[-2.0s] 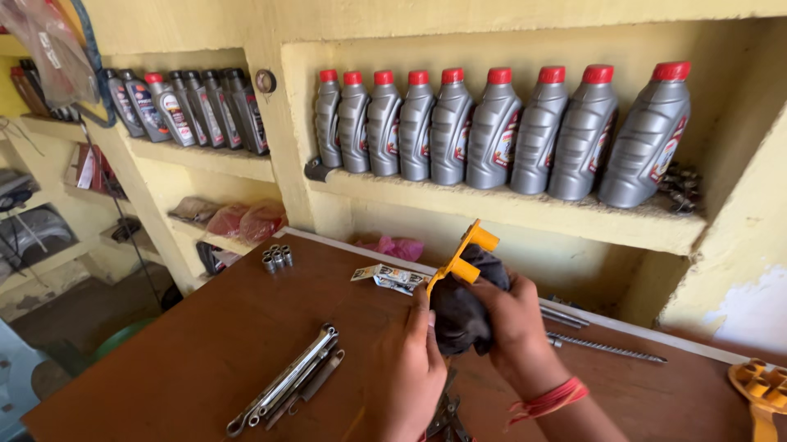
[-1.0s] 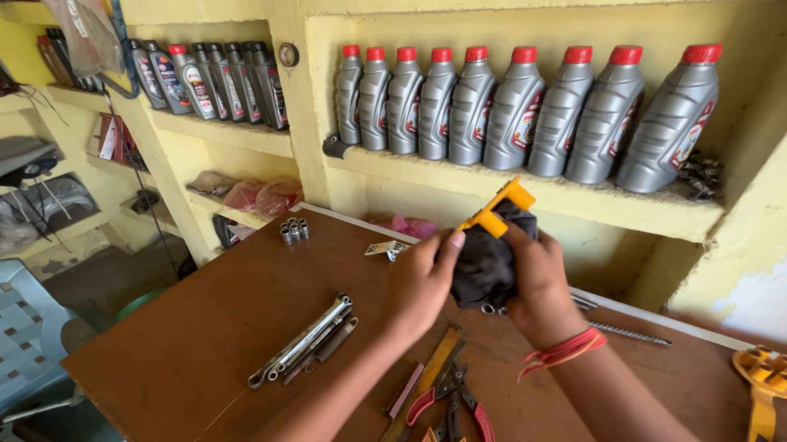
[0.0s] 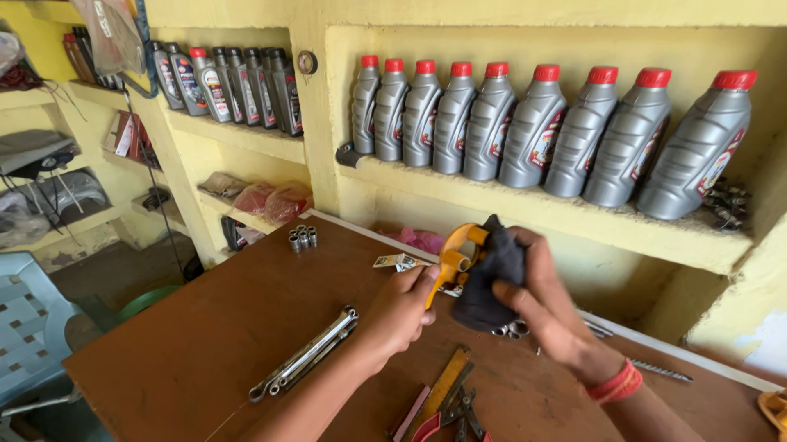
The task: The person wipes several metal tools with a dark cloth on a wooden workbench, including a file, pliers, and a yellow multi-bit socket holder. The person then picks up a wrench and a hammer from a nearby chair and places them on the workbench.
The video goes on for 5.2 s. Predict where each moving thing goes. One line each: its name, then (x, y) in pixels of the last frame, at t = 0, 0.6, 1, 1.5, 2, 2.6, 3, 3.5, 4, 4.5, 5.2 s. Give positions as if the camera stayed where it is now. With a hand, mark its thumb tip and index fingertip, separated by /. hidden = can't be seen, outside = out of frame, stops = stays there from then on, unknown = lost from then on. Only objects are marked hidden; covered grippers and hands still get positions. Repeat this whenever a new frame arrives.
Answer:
dark cloth: (492, 276) (507, 309) (495, 293) (501, 257) (515, 267) (512, 256) (506, 280) (541, 226) (469, 274) (483, 288) (490, 274)
yellow long-handled four-pin holder tool: (456, 257) (490, 267) (477, 260) (461, 270) (473, 280) (480, 298) (471, 305) (481, 281) (343, 392) (445, 287) (463, 248)
left hand: (432, 274)/(437, 296) (459, 288)/(453, 289) (451, 274)/(446, 296) (445, 277)/(434, 304) (460, 299)/(448, 298) (458, 307)/(445, 300) (447, 314)/(431, 311) (454, 296)/(437, 305) (452, 318)/(439, 324) (444, 298)/(438, 310) (442, 283)/(450, 286)
right hand: (504, 285)/(511, 238) (508, 273)/(520, 263) (499, 281)/(524, 268) (522, 291)/(520, 221) (519, 288)/(526, 246) (520, 289)/(507, 241) (499, 292)/(490, 268) (528, 258)/(545, 205) (479, 310)/(482, 255) (470, 276)/(483, 262) (484, 285)/(514, 248)

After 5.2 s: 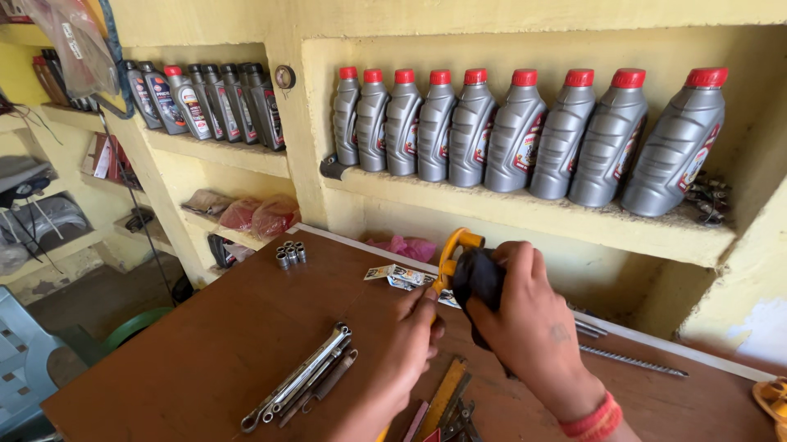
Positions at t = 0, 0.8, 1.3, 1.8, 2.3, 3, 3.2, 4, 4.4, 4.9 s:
dark cloth: (480, 285) (488, 303) (459, 292) (458, 290) (468, 294) (509, 301) (517, 308) (563, 285) (557, 276) (568, 273)
yellow long-handled four-pin holder tool: (451, 258) (448, 250) (438, 247) (432, 243) (449, 253) (459, 263) (460, 271) (471, 285) (479, 304) (495, 314)
left hand: (432, 295)/(441, 297) (439, 295)/(460, 297) (427, 283)/(447, 279) (422, 284)/(438, 275) (430, 286)/(448, 299) (437, 295)/(457, 310) (438, 300)/(465, 315) (442, 310)/(462, 336) (448, 322)/(460, 350) (451, 325)/(458, 360)
right hand: (474, 296)/(502, 257) (481, 260)/(517, 250) (455, 273)/(465, 254) (453, 278)/(473, 253) (466, 312)/(460, 288) (501, 303)/(494, 267) (513, 319)/(500, 285) (553, 311)/(529, 282) (565, 316)/(526, 295) (597, 322)/(544, 308)

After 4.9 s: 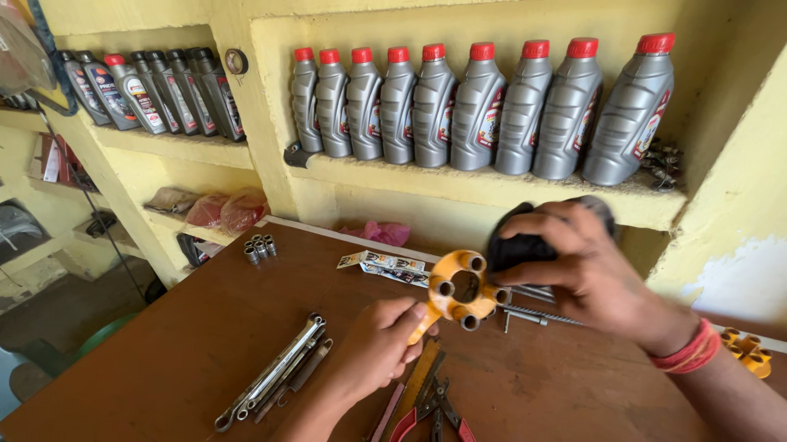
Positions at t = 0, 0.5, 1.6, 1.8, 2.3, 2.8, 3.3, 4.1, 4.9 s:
dark cloth: (529, 246) (529, 277) (511, 314) (519, 305) (525, 299) (553, 262) (548, 265) (583, 235) (549, 256)
yellow long-handled four-pin holder tool: (461, 292) (447, 262) (450, 262) (449, 262) (457, 261) (483, 305) (486, 288) (455, 280) (502, 295)
left hand: (419, 306)/(427, 340) (412, 288)/(432, 313) (422, 287)/(444, 313) (418, 292)/(441, 316) (429, 289)/(450, 313) (445, 318)/(453, 350) (456, 293)/(450, 318) (429, 297)/(413, 313) (484, 329)/(456, 316)
right hand: (558, 292)/(506, 282) (532, 296)/(509, 256) (509, 334)/(484, 271) (520, 329)/(487, 275) (521, 321)/(491, 276) (571, 312)/(518, 289) (566, 298)/(515, 259) (587, 197)/(575, 190) (547, 203)/(536, 206)

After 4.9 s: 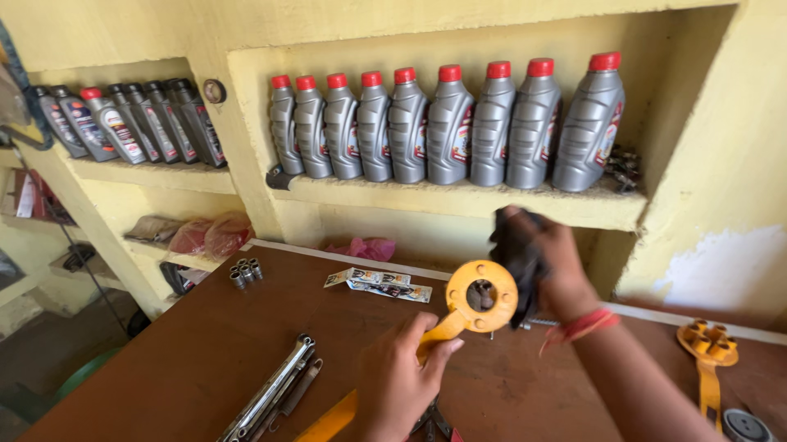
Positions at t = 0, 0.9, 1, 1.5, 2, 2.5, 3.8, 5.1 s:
dark cloth: (518, 260) (460, 310) (465, 303) (466, 296) (492, 340) (598, 336) (729, 405) (697, 391)
yellow long-handled four-pin holder tool: (476, 301) (443, 246) (452, 244) (427, 248) (390, 231) (356, 225) (623, 331) (635, 329)
left hand: (461, 335)/(435, 324) (434, 307)/(442, 293) (441, 306)/(448, 293) (442, 207)/(436, 224) (369, 187)/(381, 207) (332, 182)/(341, 205) (620, 359)/(617, 360) (641, 352)/(630, 351)
right hand: (512, 211)/(503, 213) (463, 285)/(473, 262) (452, 278)/(463, 261) (443, 275)/(456, 259) (464, 339)/(469, 297) (565, 319)/(580, 296) (701, 372)/(689, 375) (673, 363)/(663, 358)

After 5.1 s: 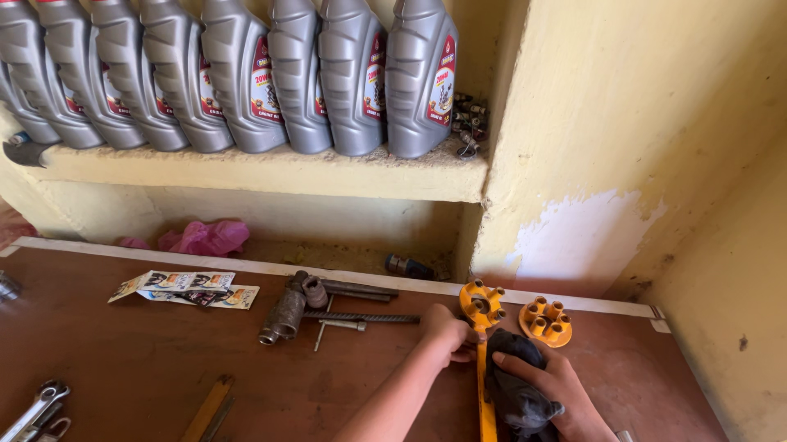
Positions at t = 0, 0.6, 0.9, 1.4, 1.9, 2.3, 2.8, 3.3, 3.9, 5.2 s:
dark cloth: (521, 387) (608, 369) (666, 404) (657, 410) (293, 317) outside outside (49, 368) outside outside
yellow long-handled six-pin holder tool: (545, 324) (545, 324) (555, 329) (551, 318) (267, 167) (71, 168) outside outside outside outside
left hand: (484, 336)/(474, 335) (535, 364)/(509, 366) (561, 405)/(533, 386) (541, 361)/(537, 361) (240, 313)/(235, 319) (41, 379)/(27, 323) outside outside outside outside
right hand: (500, 359)/(495, 348) (592, 323)/(576, 317) (653, 352)/(625, 342) (640, 357)/(614, 349) (282, 247)/(283, 249) outside outside outside/(21, 345) outside outside

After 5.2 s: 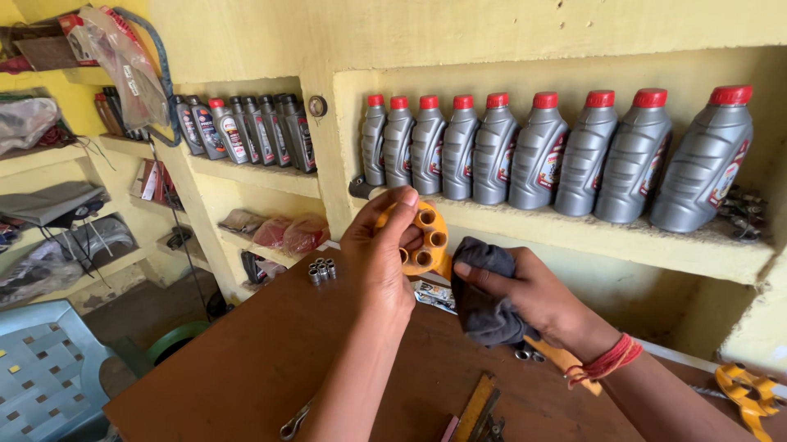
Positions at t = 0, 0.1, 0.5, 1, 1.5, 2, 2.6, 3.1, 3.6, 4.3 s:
dark cloth: (487, 295) (497, 300) (494, 318) (457, 296) (473, 337) (495, 342) (457, 359) (474, 364) (451, 360) (499, 378)
yellow long-handled six-pin holder tool: (419, 242) (423, 246) (407, 236) (376, 225) (342, 241) (329, 229) (320, 233) (358, 235) (361, 238) (372, 230)
left hand: (409, 199)/(409, 196) (414, 203)/(415, 202) (393, 187)/(391, 192) (406, 242)/(423, 251) (376, 255)/(395, 253) (360, 242)/(378, 238) (349, 251)/(364, 250) (379, 255)/(391, 254) (381, 269)/(406, 245) (393, 263)/(413, 252)
right hand: (464, 269)/(465, 291) (474, 266)/(470, 282) (490, 323)/(483, 279) (441, 286)/(442, 271) (460, 334)/(459, 303) (479, 344)/(485, 315) (439, 360)/(452, 317) (469, 336)/(456, 337) (430, 348)/(462, 321) (481, 385)/(480, 336)

